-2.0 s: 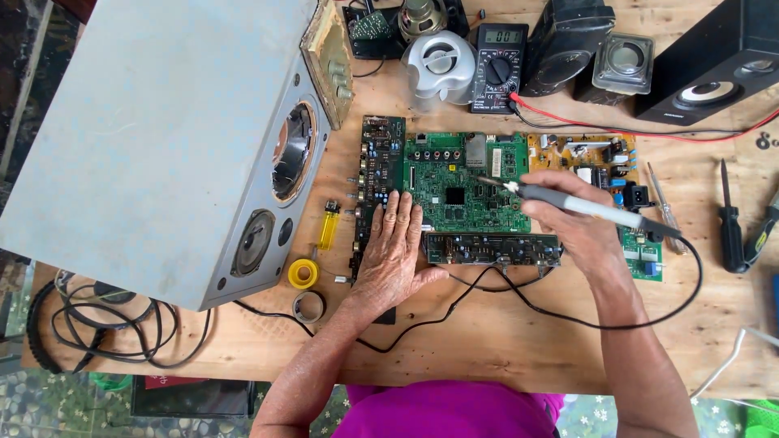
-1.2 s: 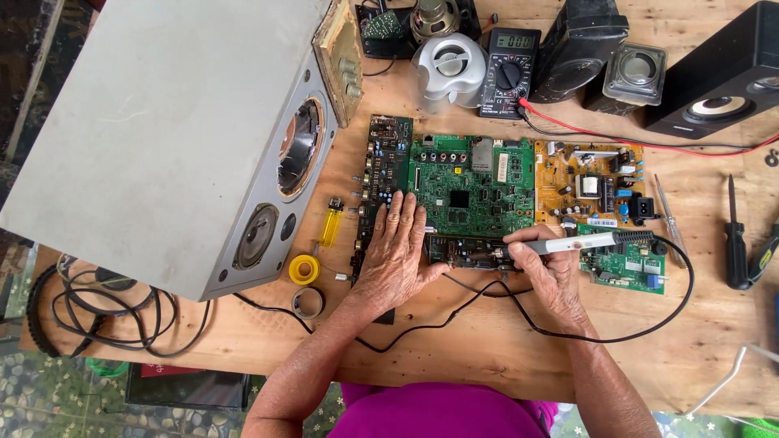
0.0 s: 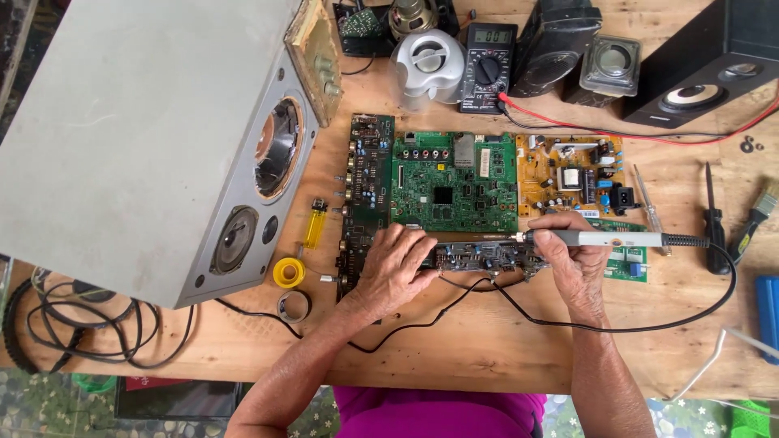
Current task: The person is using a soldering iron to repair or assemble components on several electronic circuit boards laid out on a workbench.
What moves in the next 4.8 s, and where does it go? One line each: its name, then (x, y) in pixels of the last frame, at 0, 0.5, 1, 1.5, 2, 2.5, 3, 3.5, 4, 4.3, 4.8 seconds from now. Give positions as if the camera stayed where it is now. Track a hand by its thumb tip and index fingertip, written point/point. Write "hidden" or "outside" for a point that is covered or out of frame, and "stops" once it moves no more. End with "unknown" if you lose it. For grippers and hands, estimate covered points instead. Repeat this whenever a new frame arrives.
grey and white soldering iron: (590, 238) (582, 233) (572, 225) (570, 226) (548, 254) (560, 269) (548, 273) (547, 269) (542, 278) (537, 277) (535, 277)
right hand: (537, 227)/(531, 223) (529, 229)/(524, 227) (523, 227)/(518, 227) (521, 228)/(519, 228) (500, 256)/(498, 246) (514, 253)/(506, 254) (501, 255)/(497, 259) (505, 253)/(528, 259) (499, 264)/(530, 271) (493, 262)/(522, 270) (493, 259)/(520, 269)

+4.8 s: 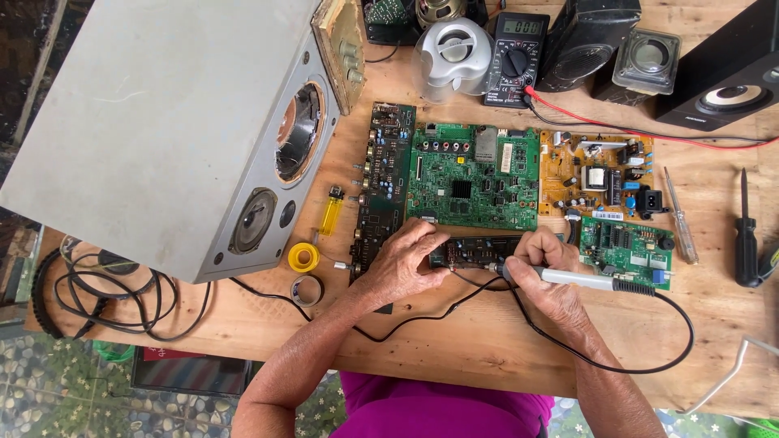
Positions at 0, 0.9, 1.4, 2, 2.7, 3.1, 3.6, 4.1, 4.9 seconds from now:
grey and white soldering iron: (551, 276) (571, 249) (571, 238) (594, 236) (615, 237) (607, 235) (607, 235) (611, 238) (623, 236)
right hand: (509, 255)/(537, 267) (521, 263)/(530, 241) (532, 243)/(527, 231) (547, 233)/(546, 224) (564, 233)/(560, 229) (558, 231)/(556, 228) (559, 232)/(560, 228) (563, 232)/(563, 230) (572, 229)/(569, 227)

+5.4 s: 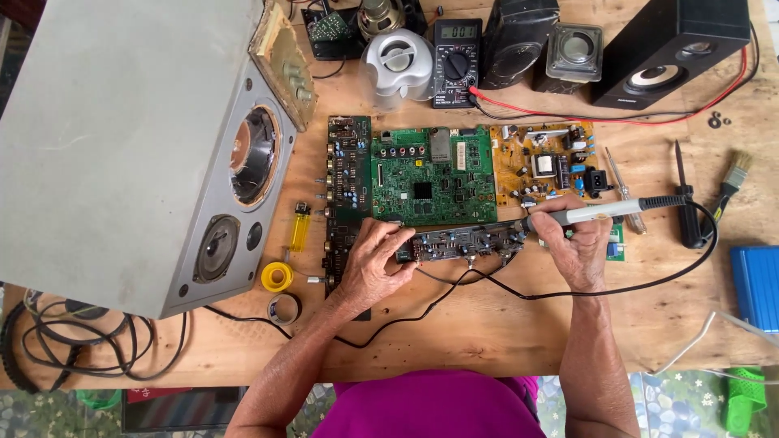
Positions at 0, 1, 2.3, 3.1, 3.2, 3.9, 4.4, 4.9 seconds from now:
grey and white soldering iron: (578, 215) (577, 211) (600, 222) (599, 224) (598, 224) (616, 224) (637, 262) (630, 256)
left hand: (413, 261)/(415, 231) (414, 258)/(418, 229) (412, 256)/(415, 226) (410, 254)/(415, 227) (408, 253)/(413, 229) (416, 255)/(417, 223) (418, 245)/(415, 217) (414, 245)/(418, 222)
right hand: (533, 210)/(533, 209) (533, 206)/(532, 205) (553, 212)/(552, 212) (552, 222)/(550, 223) (552, 223)/(552, 225) (569, 217)/(564, 217) (586, 248)/(587, 239) (580, 238)/(581, 232)

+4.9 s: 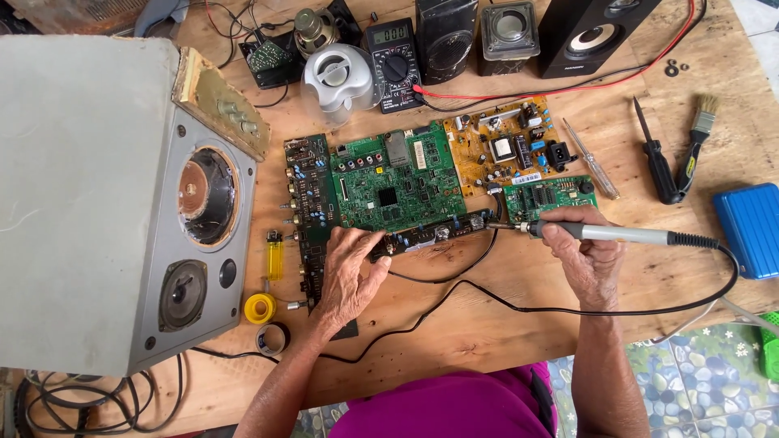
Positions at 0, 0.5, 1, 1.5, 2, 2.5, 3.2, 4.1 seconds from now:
grey and white soldering iron: (596, 232) (578, 252) (548, 253) (547, 254) (540, 255) (547, 265) (577, 260) (590, 258)
left hand: (384, 258)/(385, 234) (386, 264)/(384, 236) (385, 262)/(382, 237) (386, 262)/(382, 241) (379, 261)/(378, 244) (447, 266)/(441, 247) (479, 251)/(478, 244) (468, 244)/(465, 219)
right hand: (544, 222)/(545, 215) (525, 237)/(525, 228) (497, 239)/(500, 231) (494, 238)/(497, 230) (490, 243)/(494, 233) (496, 251)/(501, 240) (530, 249)/(531, 244) (544, 241)/(545, 237)

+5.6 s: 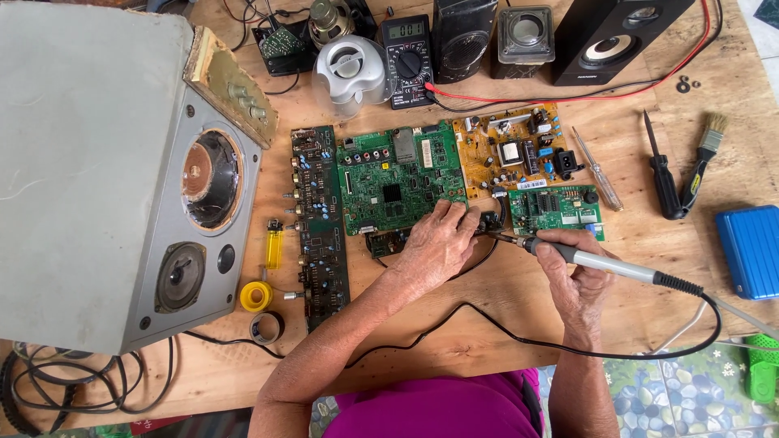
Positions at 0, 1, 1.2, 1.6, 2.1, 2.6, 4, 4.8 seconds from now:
grey and white soldering iron: (587, 259) (573, 262) (557, 269) (587, 274) (581, 268) (574, 265) (585, 258) (584, 254)
right hand: (542, 238)/(545, 235) (527, 242)/(534, 237) (514, 246)/(522, 239) (540, 246)/(545, 241) (535, 242)/(539, 238) (532, 241)/(534, 238) (544, 236)/(544, 234) (542, 237)/(544, 231)

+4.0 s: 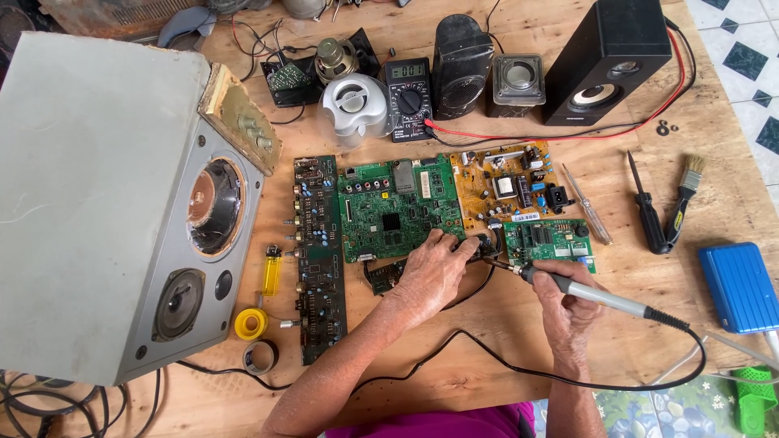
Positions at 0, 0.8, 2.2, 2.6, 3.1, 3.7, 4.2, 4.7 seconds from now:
grey and white soldering iron: (579, 291) (578, 287) (577, 288) (574, 290) (574, 291) (571, 290) (563, 289) (581, 294)
right hand: (539, 268)/(539, 266) (537, 269)/(540, 264) (536, 267)/(536, 263) (534, 267)/(534, 264) (532, 269)/(533, 266) (533, 269)/(533, 266) (522, 267)/(525, 265) (543, 270)/(543, 266)

